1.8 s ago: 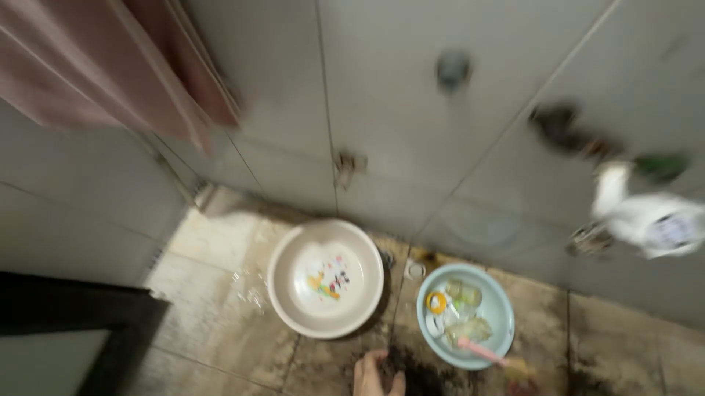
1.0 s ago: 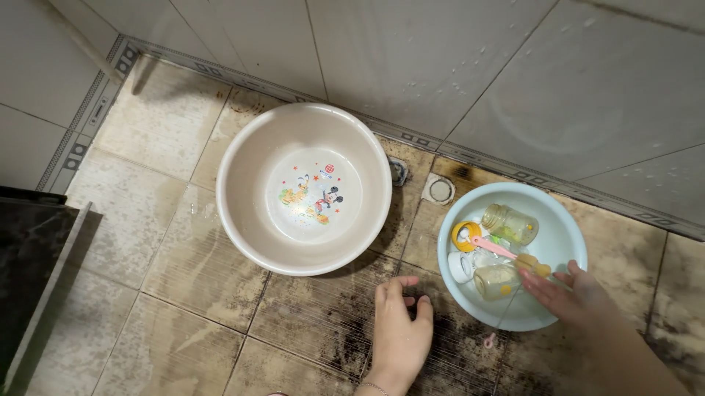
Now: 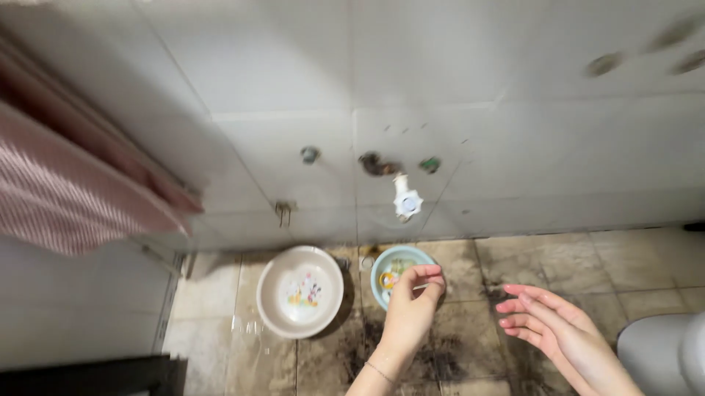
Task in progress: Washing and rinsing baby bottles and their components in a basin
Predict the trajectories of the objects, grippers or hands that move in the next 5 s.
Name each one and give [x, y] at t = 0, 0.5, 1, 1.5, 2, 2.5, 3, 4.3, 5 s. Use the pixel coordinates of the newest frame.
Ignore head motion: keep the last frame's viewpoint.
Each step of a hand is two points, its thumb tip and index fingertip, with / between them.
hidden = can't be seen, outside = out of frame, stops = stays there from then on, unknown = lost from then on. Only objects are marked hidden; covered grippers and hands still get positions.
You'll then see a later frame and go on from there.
left hand: [437, 283]/[438, 273] outside unknown
right hand: [530, 299]/[506, 291] outside unknown

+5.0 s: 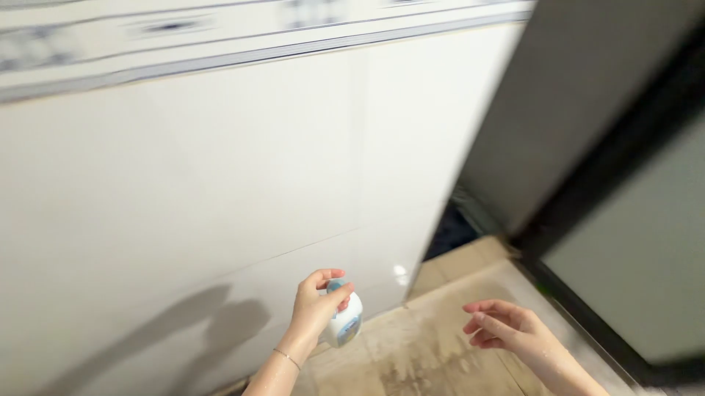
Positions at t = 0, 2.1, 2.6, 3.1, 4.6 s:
white soap bottle with blue pump: [343, 316] outside outside outside outside
right hand: [480, 311]/[470, 311] outside outside outside outside

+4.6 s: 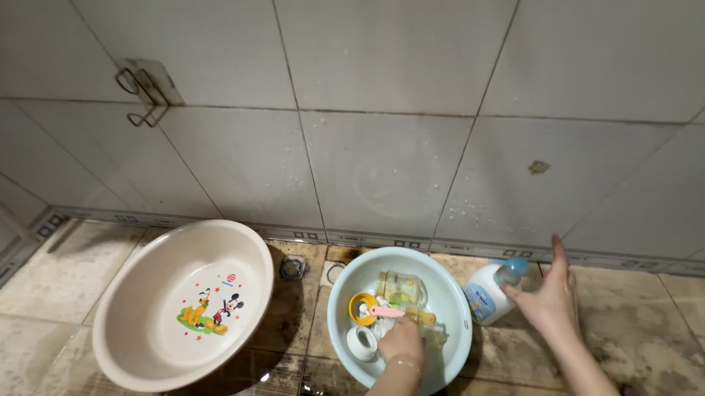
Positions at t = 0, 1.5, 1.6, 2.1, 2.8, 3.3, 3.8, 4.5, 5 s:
pink-handled sponge bottle brush: [401, 314] [303, 255] [314, 228] [288, 16] [278, 69] [307, 205] [316, 259] [314, 263] [316, 269]
white soap bottle with blue pump: [492, 291] [480, 283] stops
left hand: [421, 340]/[407, 332] [355, 221]/[363, 234] [354, 183]/[369, 200] outside [338, 32]/[338, 55] [321, 156]/[352, 180] [362, 206]/[380, 219] [354, 218]/[370, 222] [358, 218]/[372, 230]
right hand: [502, 282]/[548, 238] [389, 254]/[388, 245] [395, 186]/[395, 171] unknown

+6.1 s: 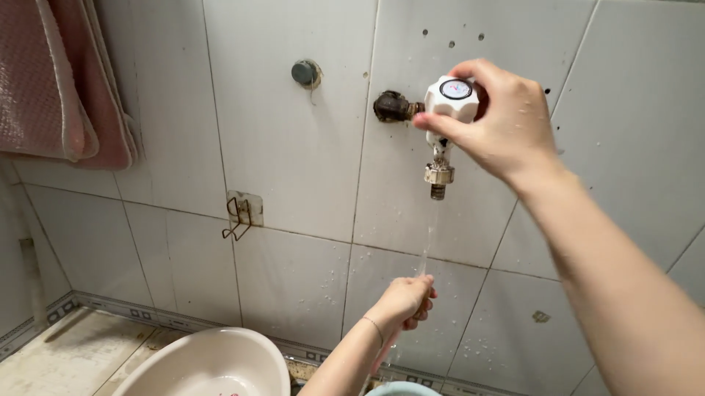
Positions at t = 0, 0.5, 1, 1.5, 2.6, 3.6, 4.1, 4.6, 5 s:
pink-handled sponge bottle brush: [397, 333] outside outside outside outside outside outside outside outside
left hand: [429, 275]/[431, 295] [414, 345]/[421, 363] outside [513, 380]/outside [511, 381]/[523, 386] [513, 383]/[521, 389] [452, 356]/[454, 385] [394, 386]/outside outside
right hand: [418, 120]/[455, 82] [502, 298]/[509, 281] [534, 360]/[538, 383] [521, 368]/[533, 394] [523, 359]/[533, 388] [522, 364]/[529, 383] [512, 354]/[521, 360] outside outside

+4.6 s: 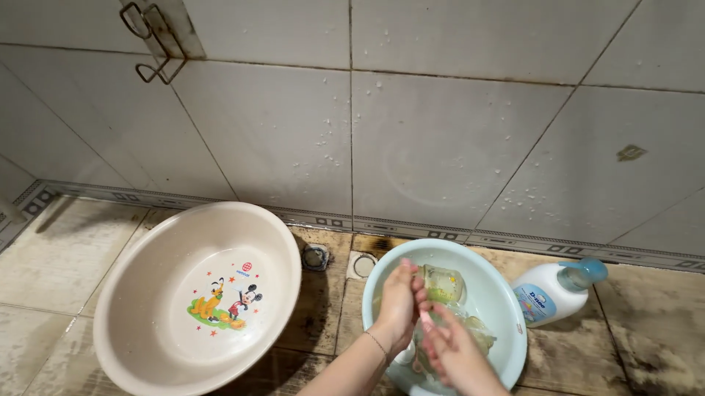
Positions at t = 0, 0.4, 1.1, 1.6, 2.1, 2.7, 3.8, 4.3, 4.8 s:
pink-handled sponge bottle brush: [423, 315] [463, 313] [489, 301] [535, 302] [493, 305] [524, 306] [464, 307] [455, 298] [458, 293]
clear baby bottle with yellow print: [474, 335] [474, 335] [474, 335] [474, 335] [474, 335] [466, 336] [412, 281] [439, 286] [445, 278]
short clear baby bottle: [442, 285] [442, 285] [449, 288] [454, 291] [402, 271] [396, 299] stops
left hand: [399, 260]/[413, 276] [458, 294]/[439, 309] [459, 260]/[452, 281] [445, 309]/[440, 270] [427, 293]/[392, 244] [446, 327]/[449, 303] [384, 243]/[392, 249] [413, 249]/[426, 273] [451, 260]/[447, 259]
right hand: [424, 324]/[429, 304] [458, 312]/[457, 294] [493, 304]/[489, 309] [539, 309]/[537, 312] [494, 311]/[495, 310] [528, 311]/[530, 311] [475, 318]/[466, 306] [481, 307]/[475, 301] [474, 303]/[470, 306]

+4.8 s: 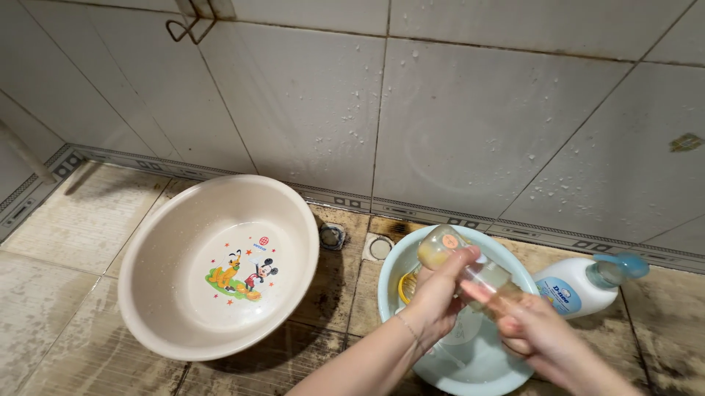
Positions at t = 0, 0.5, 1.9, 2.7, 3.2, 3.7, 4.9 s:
pink-handled sponge bottle brush: [476, 289] [488, 290] [512, 294] [482, 299] [481, 289] [477, 289] [470, 283]
clear baby bottle with yellow print: [468, 271] [483, 276] [500, 294] [472, 291] [474, 285] [475, 283] [470, 285]
left hand: [475, 253]/[470, 252] [493, 261]/[484, 257] [490, 278]/[476, 260] [442, 249]/[452, 273] [446, 248]/[449, 261] [469, 273]/[453, 254] [455, 289]/[449, 253]
right hand: [492, 301]/[487, 304] [498, 303]/[491, 290] [539, 310]/[529, 314] [522, 315]/[519, 305] [508, 302]/[496, 299] [503, 289]/[497, 299] [515, 308]/[498, 298]

